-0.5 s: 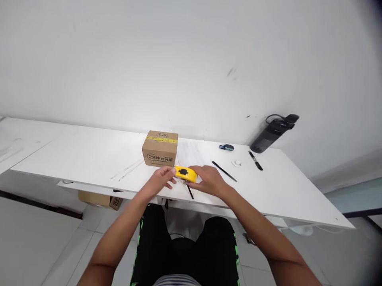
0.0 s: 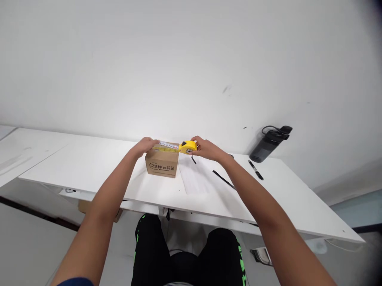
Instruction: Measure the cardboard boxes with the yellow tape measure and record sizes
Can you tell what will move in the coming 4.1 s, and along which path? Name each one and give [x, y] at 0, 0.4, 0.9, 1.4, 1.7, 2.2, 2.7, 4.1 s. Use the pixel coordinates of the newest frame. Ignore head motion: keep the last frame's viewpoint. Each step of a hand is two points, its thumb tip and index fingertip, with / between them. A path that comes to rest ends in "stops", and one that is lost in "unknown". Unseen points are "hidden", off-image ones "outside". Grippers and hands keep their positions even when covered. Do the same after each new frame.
small cardboard box with yellow tape: [162, 160] [162, 157] [164, 166] [174, 170] [171, 170] [174, 172] [174, 173] [188, 186]
yellow tape measure: [189, 147] [187, 148] [186, 148] [190, 151] [180, 156] [184, 156] [187, 155] [188, 158]
left hand: [161, 143]/[154, 146] [155, 143]/[152, 144] [156, 154]/[148, 149] [163, 155]/[158, 157] [164, 151]/[161, 149] [161, 153]/[157, 158] [164, 154]/[161, 150] [177, 166]/[181, 161]
right hand: [190, 153]/[189, 144] [190, 153]/[186, 141] [188, 153]/[187, 141] [193, 159]/[192, 143] [184, 163]/[184, 150] [186, 163]/[186, 150] [187, 163]/[187, 151] [187, 165]/[191, 155]

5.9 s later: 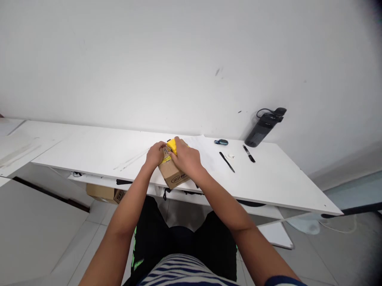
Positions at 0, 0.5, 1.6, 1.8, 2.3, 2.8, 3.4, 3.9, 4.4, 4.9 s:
small cardboard box with yellow tape: [174, 169] [167, 168] [165, 173] [168, 173] [167, 172] [169, 173] [170, 173] [169, 177] [172, 171] [166, 161]
yellow tape measure: [172, 146] [163, 127] [162, 155] [184, 156] [191, 167] [197, 179] [196, 178] [168, 156] [190, 130] [249, 166]
left hand: [161, 149]/[167, 148] [143, 161]/[146, 157] [149, 169]/[144, 158] [149, 167]/[150, 160] [151, 166]/[151, 160] [151, 166]/[153, 160] [152, 166]/[153, 160] [153, 163]/[155, 157] [152, 164]/[153, 157] [151, 158]/[151, 150]
right hand: [171, 152]/[175, 139] [159, 134]/[163, 121] [163, 162]/[161, 147] [182, 164]/[182, 150] [190, 175]/[191, 158] [196, 187]/[198, 169] [195, 186]/[198, 167] [166, 164]/[169, 150] [186, 137]/[196, 123] [252, 163]/[253, 165]

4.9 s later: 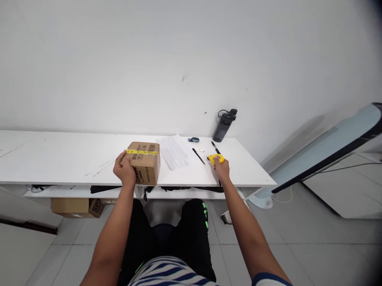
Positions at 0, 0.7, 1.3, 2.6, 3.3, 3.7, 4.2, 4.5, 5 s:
small cardboard box with yellow tape: [143, 163] [144, 142] [144, 137] stops
yellow tape measure: [215, 160] [207, 154] [211, 155] stops
thin black pen: [199, 156] [199, 156] [192, 144] [192, 155] [192, 155] [192, 155] [192, 155] [192, 154] [195, 154]
left hand: [126, 159]/[126, 152] [130, 135]/[131, 130] [182, 160]/[182, 156] [177, 157]/[178, 160] stops
right hand: [216, 156]/[218, 159] [208, 151]/[210, 150] [194, 148]/[193, 152] [180, 155]/[185, 163] [181, 153]/[186, 162] [181, 154]/[186, 163] [181, 153]/[190, 160] [182, 153]/[190, 159] [183, 152]/[186, 158]

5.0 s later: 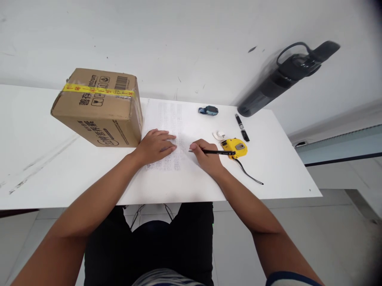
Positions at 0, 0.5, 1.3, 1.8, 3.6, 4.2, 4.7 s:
small cardboard box with yellow tape: [100, 107] [100, 107] [97, 115] [100, 120] [111, 114] [106, 114] [102, 123]
yellow tape measure: [236, 148] [236, 148] [220, 138] [221, 141] [229, 138] [222, 140] hidden
thin black pen: [212, 152] [188, 151] stops
left hand: [174, 148]/[175, 150] [170, 147]/[172, 146] [73, 81]/[65, 89] [78, 90]/[78, 92] [103, 89]/[99, 93] [84, 89]/[78, 90] [80, 96]/[74, 98]
right hand: [189, 144]/[190, 152] [202, 131]/[205, 117] [213, 137]/[223, 133] [215, 144]/[218, 133] [222, 139]/[227, 132] [216, 142]/[220, 131] unknown

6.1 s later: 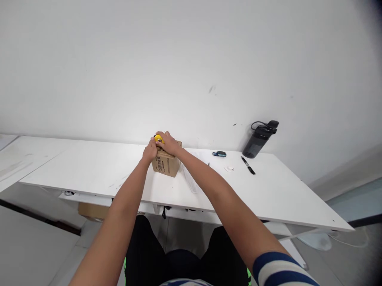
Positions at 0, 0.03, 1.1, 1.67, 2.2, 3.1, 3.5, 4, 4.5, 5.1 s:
small cardboard box with yellow tape: [167, 159] [167, 159] [168, 156] [168, 156] [169, 156] [168, 157] [168, 159] [169, 164] [167, 167] [166, 165]
yellow tape measure: [158, 139] [158, 139] [180, 146] [184, 148] [184, 148] [171, 141] [163, 137] [166, 138] [158, 142] [160, 143]
left hand: [152, 136]/[157, 141] [152, 136]/[157, 141] [149, 138]/[157, 142] [152, 138]/[158, 143] [153, 139]/[158, 144] [153, 140]/[157, 146] [154, 143]/[157, 143] [154, 140]/[155, 144] [156, 146]/[158, 146] [155, 147]/[158, 147]
right hand: [157, 141]/[155, 135] [157, 142]/[155, 135] [182, 149]/[179, 142] [185, 151]/[181, 144] [185, 152]/[181, 144] [169, 147]/[172, 130] [158, 139]/[165, 135] [164, 138]/[168, 131] [157, 144]/[156, 136] [158, 145]/[158, 141]

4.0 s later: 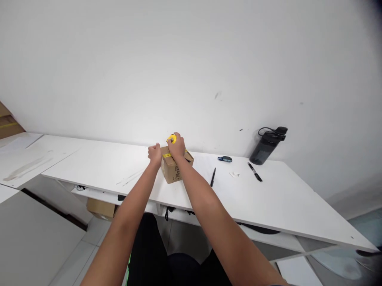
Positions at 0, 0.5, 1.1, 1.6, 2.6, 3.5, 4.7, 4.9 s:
small cardboard box with yellow tape: [174, 164] [172, 167] [171, 166] [172, 164] [156, 176] [163, 174] [173, 162] [175, 156]
yellow tape measure: [173, 139] [165, 143] [166, 144] [185, 159] [154, 159] [187, 159] outside outside
left hand: [161, 141]/[161, 145] [162, 146]/[164, 147] [161, 148]/[165, 148] [162, 147]/[165, 147] [135, 169]/[138, 168] [148, 170]/[148, 161] [158, 156]/[160, 151] [163, 150]/[159, 146]
right hand: [170, 140]/[174, 133] [164, 145]/[163, 137] [165, 146]/[164, 142] [178, 159]/[178, 153] [148, 161]/[154, 149] [186, 165]/[182, 157] [272, 264]/[258, 255] outside

